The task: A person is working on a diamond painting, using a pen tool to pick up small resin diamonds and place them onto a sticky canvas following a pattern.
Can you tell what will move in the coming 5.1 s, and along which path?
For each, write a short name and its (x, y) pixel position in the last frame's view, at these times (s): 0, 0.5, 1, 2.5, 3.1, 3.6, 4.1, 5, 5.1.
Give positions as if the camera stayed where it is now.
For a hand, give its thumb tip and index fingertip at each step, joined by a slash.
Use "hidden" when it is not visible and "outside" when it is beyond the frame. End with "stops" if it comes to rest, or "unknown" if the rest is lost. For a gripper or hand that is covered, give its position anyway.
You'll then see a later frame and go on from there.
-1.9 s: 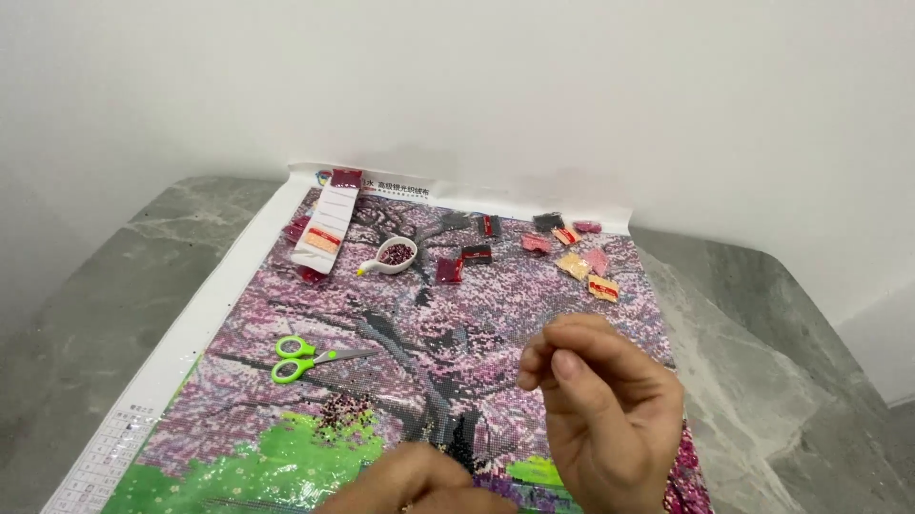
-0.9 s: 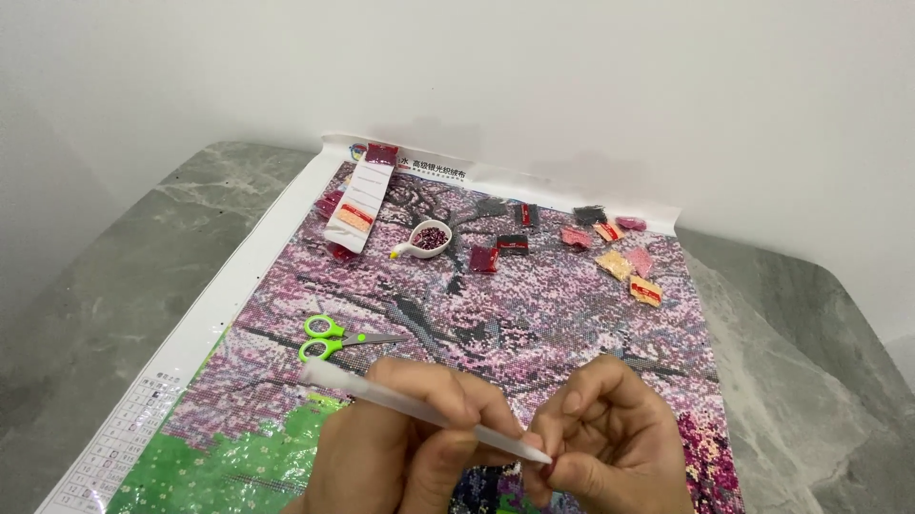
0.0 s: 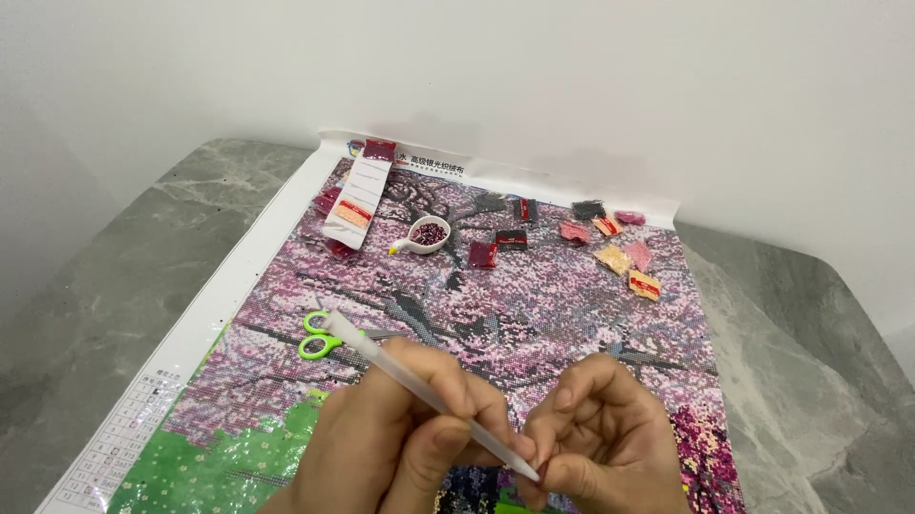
translucent white diamond painting pen: (427, 397) (400, 392) (487, 471) (355, 495) (404, 513) (428, 423) (441, 398) (405, 419) (407, 421)
small piece of red wax: (542, 473) (566, 448) (555, 433) (558, 442) (560, 441) (570, 447) stops
left hand: (461, 415)/(468, 414) (442, 402)/(457, 412) (510, 449)/(525, 462) outside/(492, 488) (496, 499)/(526, 498) (468, 428)/(515, 445) (459, 398)/(488, 409) (461, 437)/(457, 406) (462, 440)/(449, 404)
right hand: (539, 470)/(560, 409) (565, 441)/(581, 401) (562, 430)/(591, 402) (571, 446)/(603, 420) (570, 447)/(603, 426) (579, 452)/(620, 435) (585, 455)/(622, 433) stops

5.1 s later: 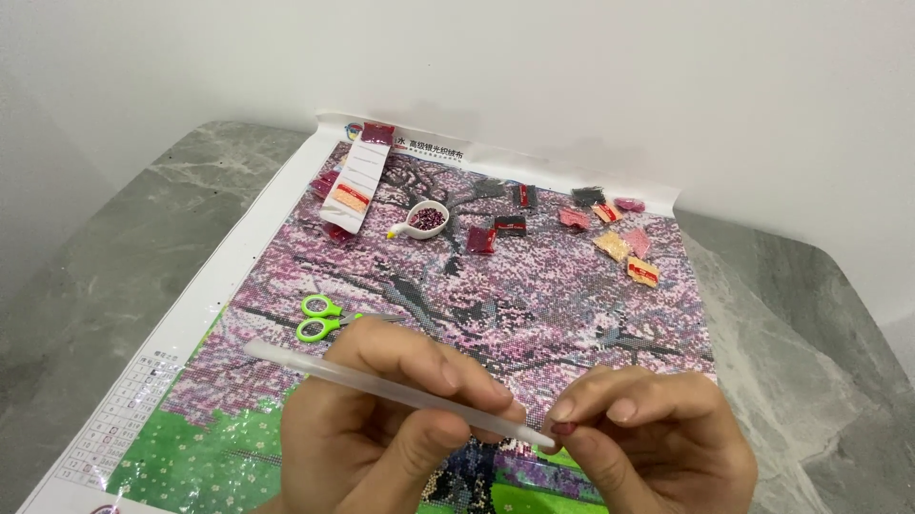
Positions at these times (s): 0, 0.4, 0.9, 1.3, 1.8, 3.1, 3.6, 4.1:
translucent white diamond painting pen: (402, 394) (409, 398) (427, 371) (341, 347) (334, 347) (339, 355) (340, 355) (333, 347)
left hand: (457, 412)/(445, 378) (475, 416)/(452, 389) (464, 384)/(443, 364) (389, 364)/(383, 340) (354, 364)/(344, 366) (358, 379)/(346, 374) (357, 376)/(347, 375) (355, 367)/(344, 364)
right hand: (576, 438)/(621, 417) (573, 441)/(614, 417) (572, 440)/(618, 413) (604, 443)/(674, 414) (695, 388)/(697, 377) (773, 410)/(738, 401) unknown

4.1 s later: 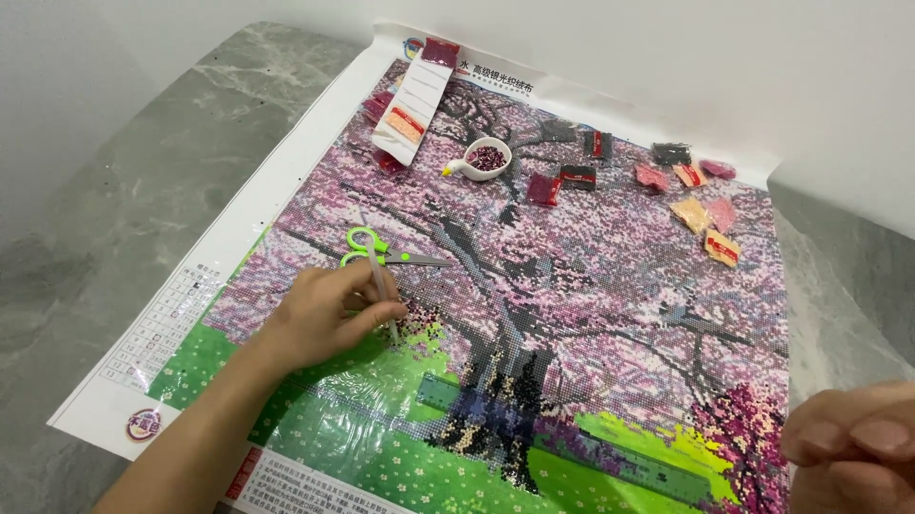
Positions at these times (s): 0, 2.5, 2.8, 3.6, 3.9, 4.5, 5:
left hand: (403, 313)/(392, 308) (401, 303)/(406, 277) (393, 303)/(399, 277) (403, 291)/(404, 279) stops
right hand: outside/(874, 426) (833, 468)/(807, 463) unknown

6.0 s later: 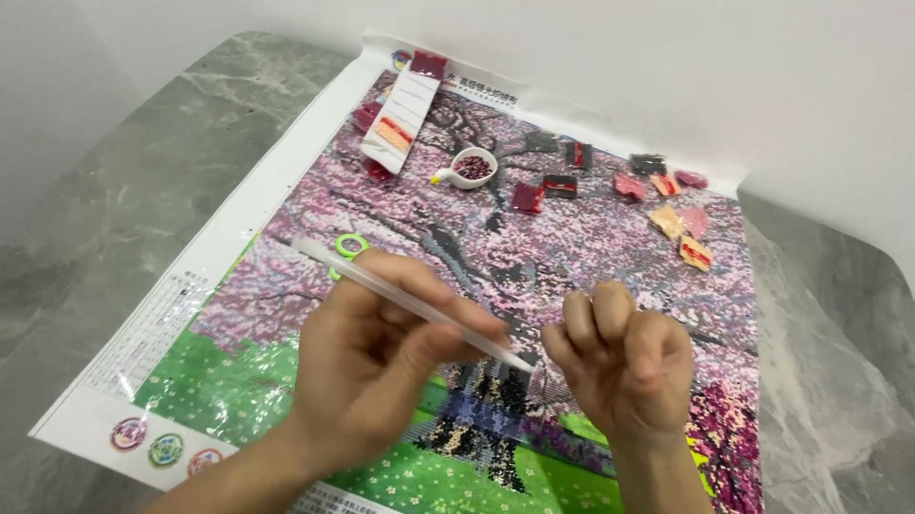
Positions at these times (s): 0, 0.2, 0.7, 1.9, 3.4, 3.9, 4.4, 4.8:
translucent white diamond painting pen: (413, 304) (544, 323) (588, 368) hidden hidden hidden hidden hidden
left hand: (454, 323)/(452, 304) (586, 363)/(588, 314) (638, 401)/(640, 386) (664, 459)/(704, 465) (655, 424)/(624, 499) (666, 395)/(658, 492) (661, 419)/(684, 482) (651, 455)/(679, 470)
right hand: (649, 369)/(633, 377) (737, 429)/(727, 443) (764, 482)/(751, 458) (699, 444)/(703, 461) (689, 484)/(697, 463) (683, 479)/(697, 461) (679, 456)/(678, 450) (683, 432)/(673, 440)

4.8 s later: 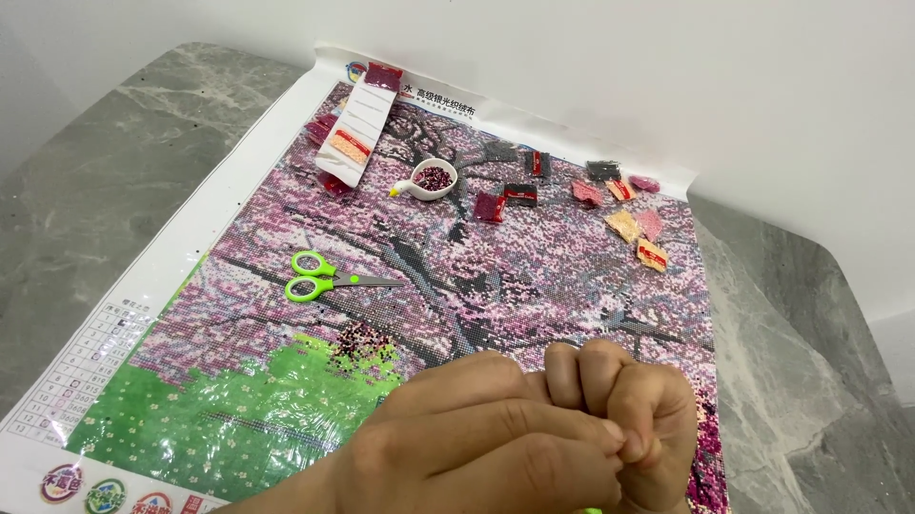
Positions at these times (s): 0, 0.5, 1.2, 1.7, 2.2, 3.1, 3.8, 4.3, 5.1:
translucent white diamond painting pen: hidden hidden (500, 497) outside (506, 503) (454, 320) (411, 382) (357, 460) (386, 455)
left hand: (593, 488)/(630, 490) (565, 421)/(627, 486) (573, 428)/(590, 448) (600, 368)/(613, 468) (591, 432)/(580, 464) (425, 287)/(440, 278) (498, 498)/(524, 469) (478, 458)/(482, 387) outside/(537, 509)
right hand: (636, 447)/(630, 453) (643, 429)/(617, 447) (631, 424)/(605, 437) (635, 461)/(604, 459) (628, 422)/(593, 423) (467, 303)/(455, 294) (526, 442)/(538, 421) (553, 488)/(573, 464) outside/(623, 513)

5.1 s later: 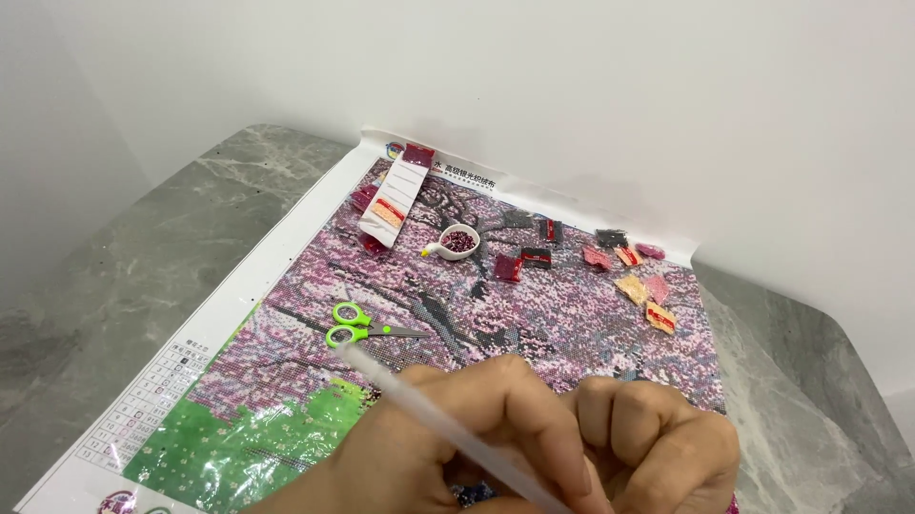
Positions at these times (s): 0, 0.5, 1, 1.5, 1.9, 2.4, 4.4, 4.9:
translucent white diamond painting pen: (466, 443) (483, 424) (496, 417) (517, 391) (540, 391) (551, 392) (542, 412) (537, 410)
left hand: (583, 503)/(570, 485) (588, 512)/(565, 470) (589, 507)/(569, 462) (597, 513)/(570, 462) outside/(577, 468) outside/(589, 467) (558, 436)/(551, 433) (555, 435)/(546, 432)
right hand: (658, 513)/outside (626, 504)/outside (615, 500)/outside (581, 478)/(600, 497) (578, 507)/(600, 499) (577, 487)/(601, 496) unknown

